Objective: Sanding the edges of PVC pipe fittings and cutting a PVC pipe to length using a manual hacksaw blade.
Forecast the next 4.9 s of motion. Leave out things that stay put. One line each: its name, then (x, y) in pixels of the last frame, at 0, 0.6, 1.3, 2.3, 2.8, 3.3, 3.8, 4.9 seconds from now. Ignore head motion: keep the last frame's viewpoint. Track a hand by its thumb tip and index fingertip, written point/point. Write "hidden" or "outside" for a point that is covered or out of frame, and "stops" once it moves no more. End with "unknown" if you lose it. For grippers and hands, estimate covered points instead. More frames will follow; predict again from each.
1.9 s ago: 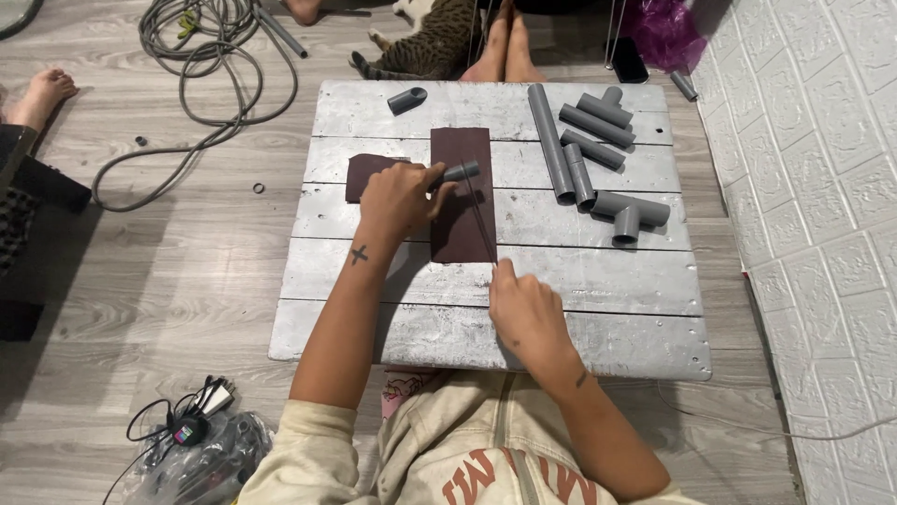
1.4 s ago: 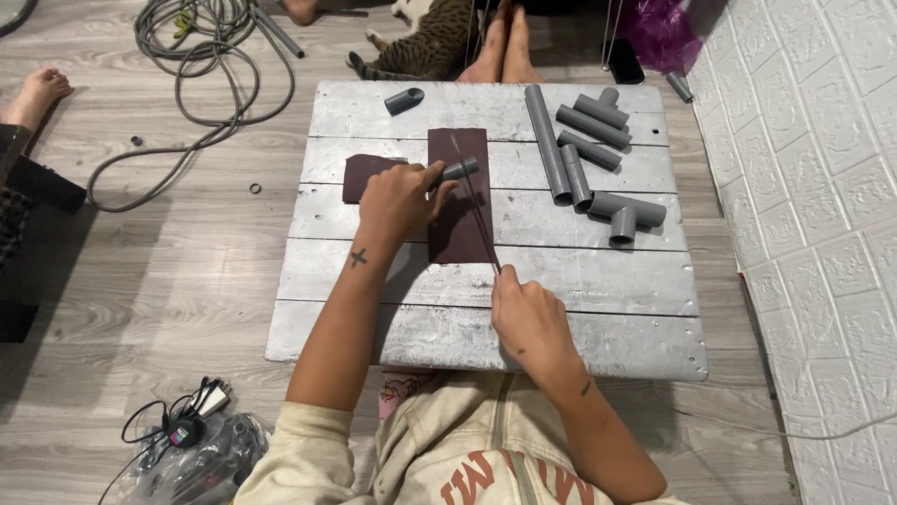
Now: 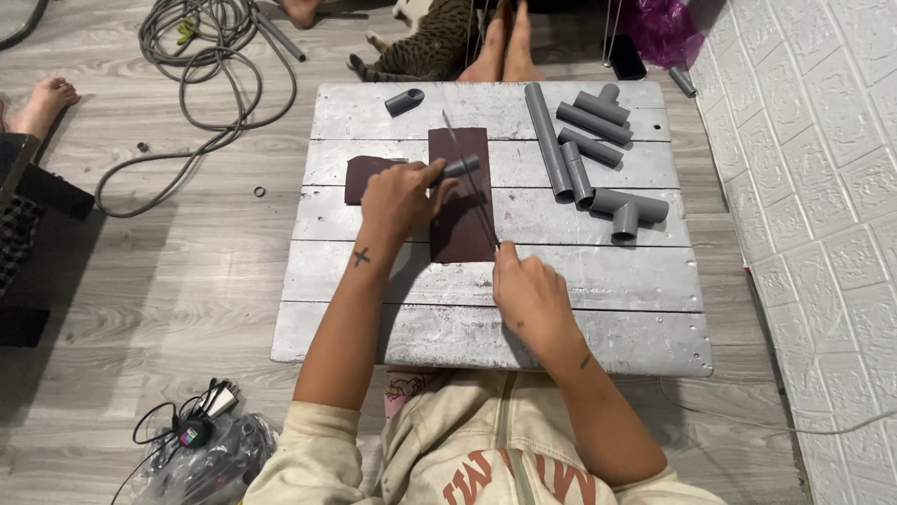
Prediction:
short gray PVC pipe: (428, 175) (427, 175) (459, 260) (498, 290) (497, 287) (497, 288) (498, 288) (457, 247)
hacksaw blade with black grip: (479, 201) (493, 238) (631, 305) (569, 303) (558, 325) (563, 346) (546, 278) (522, 284)
left hand: (447, 182)/(442, 166) (447, 183)/(441, 165) (488, 267)/(490, 244) (531, 291)/(525, 279) (523, 289)/(525, 272) (529, 288)/(524, 271) (532, 290)/(526, 276) (492, 246)/(485, 232)
right hand: (502, 259)/(506, 267) (515, 283)/(517, 297) (582, 363)/(562, 373) (577, 372)/(586, 385) (572, 395)/(578, 406) (577, 416)/(581, 420) (557, 334)/(561, 343) (540, 358)/(544, 365)

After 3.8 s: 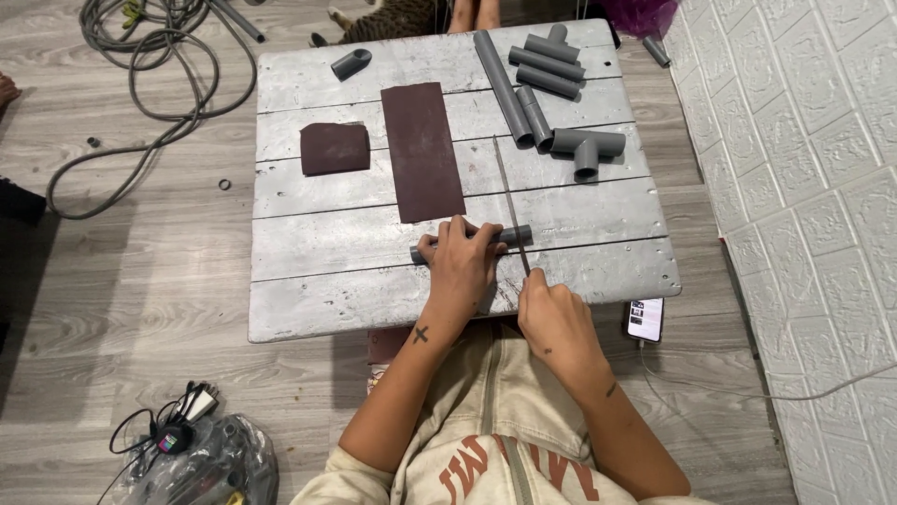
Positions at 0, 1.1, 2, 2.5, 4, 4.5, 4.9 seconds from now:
short gray PVC pipe: (471, 244) (428, 205) (402, 170) (380, 135) stops
hacksaw blade with black grip: (517, 231) (493, 237) (464, 184) (452, 168) (438, 174) (443, 166) (438, 172)
left hand: (504, 244)/(497, 231) (463, 201)/(455, 188) (437, 164)/(429, 148) (418, 128)/(407, 115) (407, 134)/(400, 121) stops
right hand: (530, 284)/(535, 295) (513, 308)/(518, 314) (492, 257)/(498, 250) (482, 243)/(483, 245) (463, 232)/(464, 235) (468, 221)/(470, 224) (462, 227)/(463, 229)

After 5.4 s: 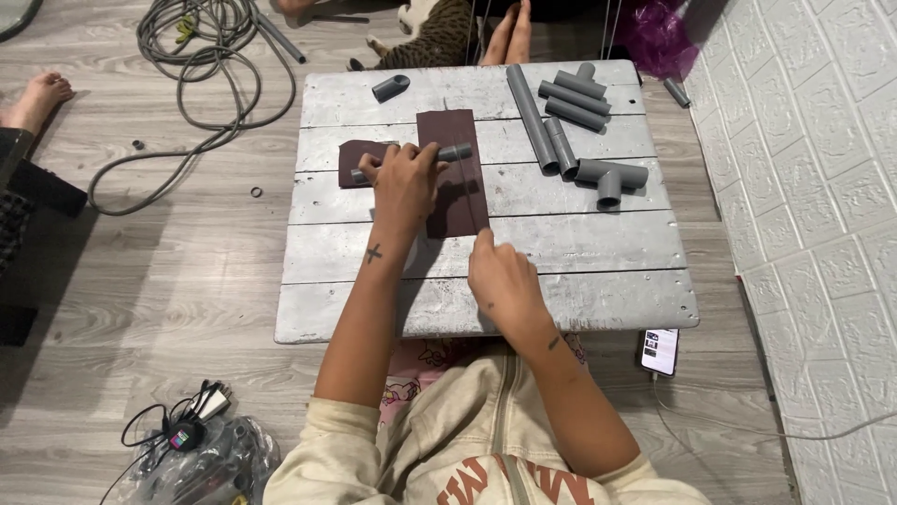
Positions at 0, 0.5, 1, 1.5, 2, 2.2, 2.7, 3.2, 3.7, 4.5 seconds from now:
hacksaw blade with black grip: (468, 194) (471, 194) (474, 189) (478, 170) (473, 176) (471, 202) (472, 199) (475, 178) stops
right hand: (486, 248)/(486, 251) (487, 250)/(490, 256) (492, 247)/(490, 247) (486, 230)/(492, 227) (489, 236)/(491, 233) (489, 265)/(488, 264) (488, 259)/(491, 255) (492, 239)/(495, 230) stops

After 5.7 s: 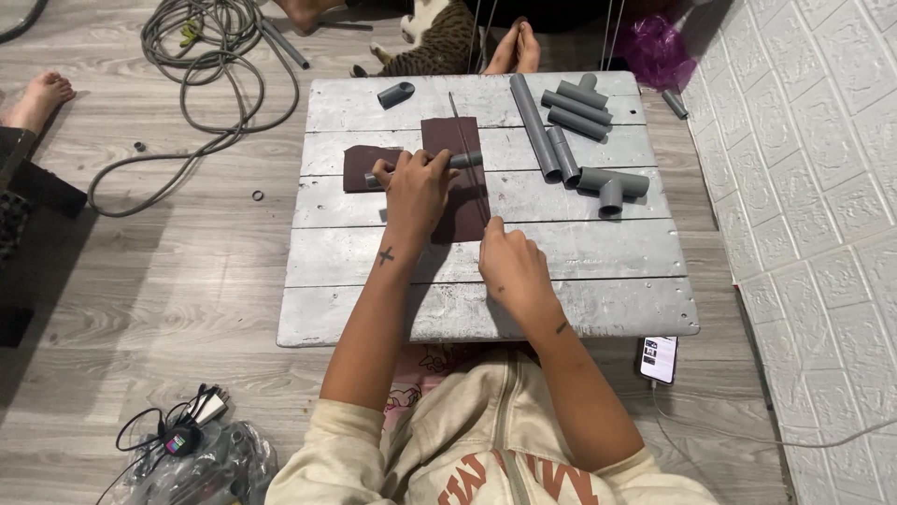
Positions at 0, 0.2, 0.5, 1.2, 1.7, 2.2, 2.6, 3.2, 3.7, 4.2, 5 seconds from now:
short gray PVC pipe: (423, 168) (414, 165) (421, 165) (428, 168) (424, 169) (417, 166) (413, 167) (419, 166) (409, 164) stops
hacksaw blade with black grip: (476, 187) (474, 208) (476, 192) (484, 185) (482, 197) (476, 207) (473, 213) (477, 197) (473, 217) stops
left hand: (453, 168)/(448, 157) (445, 163)/(440, 151) (452, 164)/(445, 152) (459, 169)/(455, 156) (455, 170)/(451, 157) (448, 165)/(442, 154) (444, 165)/(439, 156) (448, 166)/(445, 153) (440, 161)/(434, 149) stops
right hand: (493, 236)/(497, 243) (494, 262)/(492, 268) (496, 242)/(496, 246) (496, 238)/(501, 244) (497, 251)/(498, 256) (496, 261)/(496, 270) (492, 264)/(491, 273) (495, 250)/(497, 259) (494, 266)/(494, 278) (493, 275)/(495, 283) (486, 269)/(486, 276)

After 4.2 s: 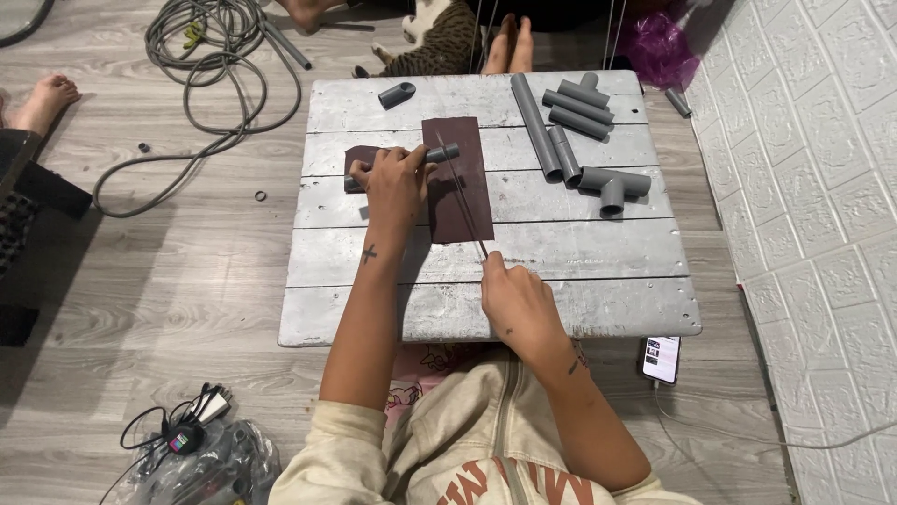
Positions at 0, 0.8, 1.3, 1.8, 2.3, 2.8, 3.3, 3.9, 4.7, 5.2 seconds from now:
short gray PVC pipe: (402, 167) (407, 166) (409, 167) (415, 167) (412, 164) (424, 170) (413, 163) (427, 253) (437, 165) (433, 168)
hacksaw blade with black grip: (472, 222) (470, 222) (471, 211) (474, 206) (474, 212) (480, 195) (476, 203) (591, 202) (508, 198) (496, 223)
left hand: (433, 161)/(429, 150) (437, 163)/(432, 151) (438, 166)/(436, 154) (445, 168)/(441, 156) (440, 164)/(438, 151) (453, 172)/(451, 159) (443, 162)/(438, 148) (455, 253)/(465, 236) (466, 168)/(467, 150) (462, 170)/(461, 155)
right hand: (494, 275)/(497, 283) (488, 269)/(488, 276) (489, 261)/(491, 271) (494, 254)/(492, 268) (495, 264)/(493, 276) (496, 246)/(497, 256) (498, 255)/(498, 264) (593, 269)/(580, 290) (519, 276)/(516, 280) (508, 289)/(512, 293)

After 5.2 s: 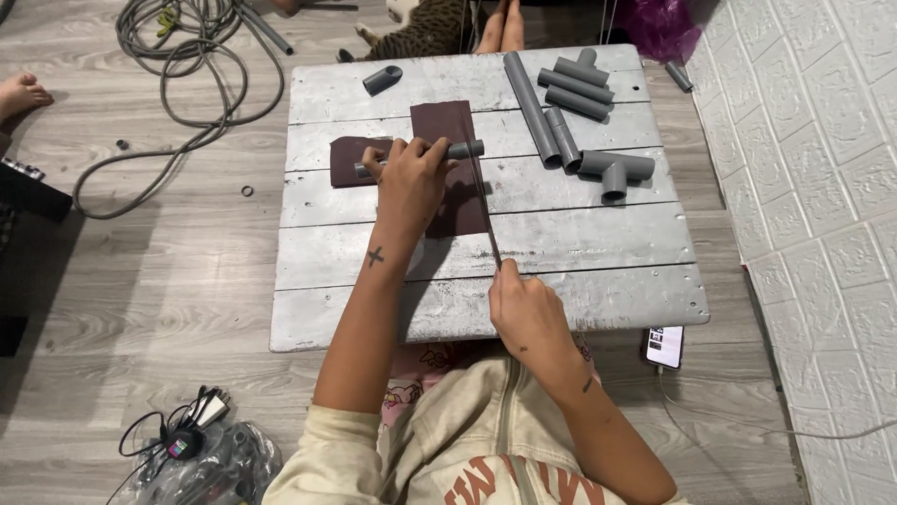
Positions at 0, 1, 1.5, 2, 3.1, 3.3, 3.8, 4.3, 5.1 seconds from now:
short gray PVC pipe: (419, 159) (415, 166) (415, 163) (415, 155) (440, 191) (445, 202) stops
hacksaw blade with black grip: (485, 213) (483, 220) (481, 220) (485, 214) (536, 211) stops
left hand: (450, 159)/(448, 144) (446, 164)/(441, 151) (445, 165)/(440, 149) (445, 156)/(442, 139) (459, 157)/(444, 167) (448, 155)/(469, 132) (414, 445)/(429, 386) (466, 502)/(431, 485) (321, 256)/(270, 231)
right hand: (500, 279)/(504, 283) (500, 272)/(501, 275) (499, 271)/(499, 279) (501, 272)/(505, 274) (549, 217)/(543, 254) (551, 221)/(549, 185) (844, 456)/(847, 291) (884, 479)/(886, 416) (676, 278)/(706, 244)

